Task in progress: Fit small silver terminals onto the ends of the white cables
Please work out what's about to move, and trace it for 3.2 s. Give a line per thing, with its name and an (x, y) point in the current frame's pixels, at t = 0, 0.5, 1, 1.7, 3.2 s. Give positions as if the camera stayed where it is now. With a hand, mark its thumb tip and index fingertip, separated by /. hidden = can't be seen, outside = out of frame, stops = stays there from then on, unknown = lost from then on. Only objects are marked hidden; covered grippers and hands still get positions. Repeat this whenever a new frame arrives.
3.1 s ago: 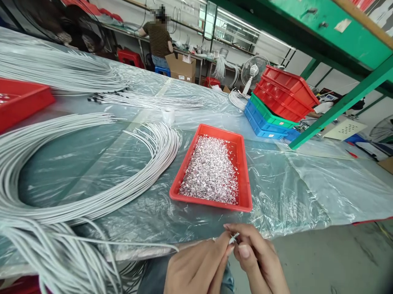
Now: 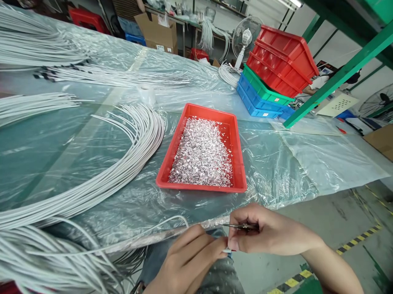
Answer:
black thread snips: (244, 227) (236, 230) (252, 229) (243, 248) (248, 256)
white cable: (147, 231) (141, 234) (135, 236) (123, 244) (128, 242)
left hand: (216, 248)/(229, 247) (210, 254)/(219, 252) (203, 245)/(216, 250) (208, 240)/(214, 259) (211, 239)/(223, 234)
right hand: (229, 254)/(237, 251) (216, 259)/(228, 256) (225, 237)/(221, 234) (221, 236)/(213, 243) (226, 243)/(217, 256)

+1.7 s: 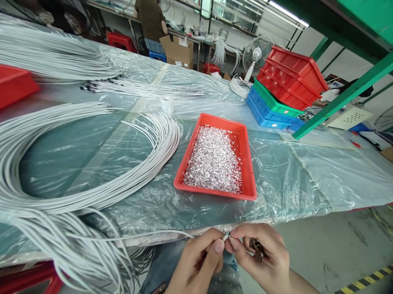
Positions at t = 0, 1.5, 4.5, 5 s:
black thread snips: (257, 248) (262, 257) hidden hidden
left hand: (225, 239)/(227, 259) (225, 240)/(236, 237) (148, 173)/(147, 178) (230, 127)/(226, 156)
right hand: (236, 237)/(230, 240) (240, 244)/(234, 252) unknown

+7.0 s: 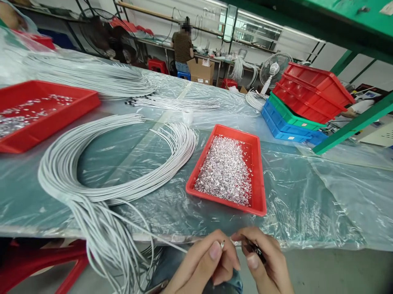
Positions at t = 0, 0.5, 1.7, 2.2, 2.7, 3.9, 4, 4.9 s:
black thread snips: (255, 250) (256, 254) (240, 248) (234, 250) (255, 245) (256, 248) (257, 249) (254, 246)
white cable: (160, 246) (159, 245) (160, 248) (162, 244) (160, 250) (169, 254) stops
right hand: (248, 255)/(232, 241) (247, 260)/(232, 248) (231, 248)/(222, 247) (226, 258)/(219, 242) (250, 249)/(238, 239) (234, 269)/(242, 268) (234, 266)/(240, 267) (232, 285)/(238, 271)

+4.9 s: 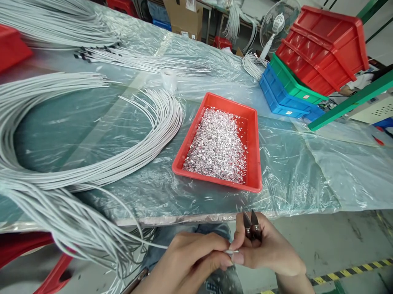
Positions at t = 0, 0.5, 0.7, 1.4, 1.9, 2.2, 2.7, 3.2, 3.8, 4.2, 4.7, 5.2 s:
black thread snips: (252, 229) (247, 218) (246, 215) (249, 212) (249, 211) (252, 210) (247, 205) (247, 206) (244, 213) (245, 218) (244, 217) (240, 217)
left hand: (229, 250)/(230, 264) (219, 241)/(222, 241) (217, 230)/(216, 242) (215, 229)/(220, 232) (214, 225)/(218, 231) (215, 228)/(223, 223) (215, 221)/(222, 223) (218, 218)/(216, 232) (215, 220)/(211, 237) (222, 229)/(209, 237) (215, 220)/(215, 238) (212, 220)/(215, 240)
right hand: (229, 272)/(234, 254) (223, 258)/(234, 239) (220, 243)/(232, 233) (225, 222)/(230, 227) (226, 220)/(227, 223) (228, 218)/(231, 223) (226, 214)/(232, 220) (225, 217)/(232, 222) (219, 226)/(221, 229) (219, 227)/(215, 230) (219, 223)/(217, 228) (215, 222)/(215, 227)

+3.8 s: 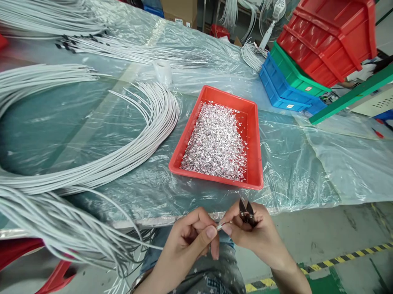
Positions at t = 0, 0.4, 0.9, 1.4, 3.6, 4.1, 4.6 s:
black thread snips: (247, 214) (248, 219) (246, 218) (243, 217) (259, 128) (268, 126) (274, 122)
white cable: (151, 247) (152, 244) (152, 246) (152, 246) (120, 203) hidden hidden
left hand: (216, 222)/(212, 238) (224, 232)/(210, 239) (216, 222)/(216, 239) (213, 222)/(216, 242) unknown
right hand: (221, 228)/(223, 231) (220, 230)/(216, 233) (220, 224)/(218, 230) (216, 224)/(216, 229) (246, 131)/(246, 133) (258, 123)/(253, 132) unknown

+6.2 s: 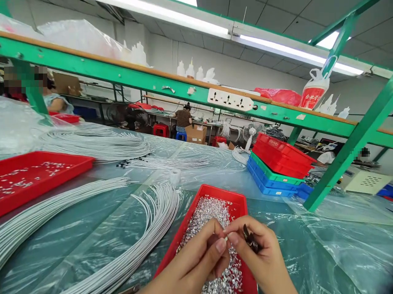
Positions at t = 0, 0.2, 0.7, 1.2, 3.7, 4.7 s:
black thread snips: (251, 239) (246, 226) (229, 225) (224, 228) outside outside
white cable: (225, 240) (223, 230) (219, 224) (219, 226) outside outside
left hand: (230, 235)/(224, 254) (227, 230)/(224, 247) (219, 222)/(219, 247) (219, 225)/(222, 242) outside unknown
right hand: (227, 232)/(224, 235) (227, 220)/(224, 230) (233, 224)/(220, 222) (228, 228)/(218, 227) outside unknown

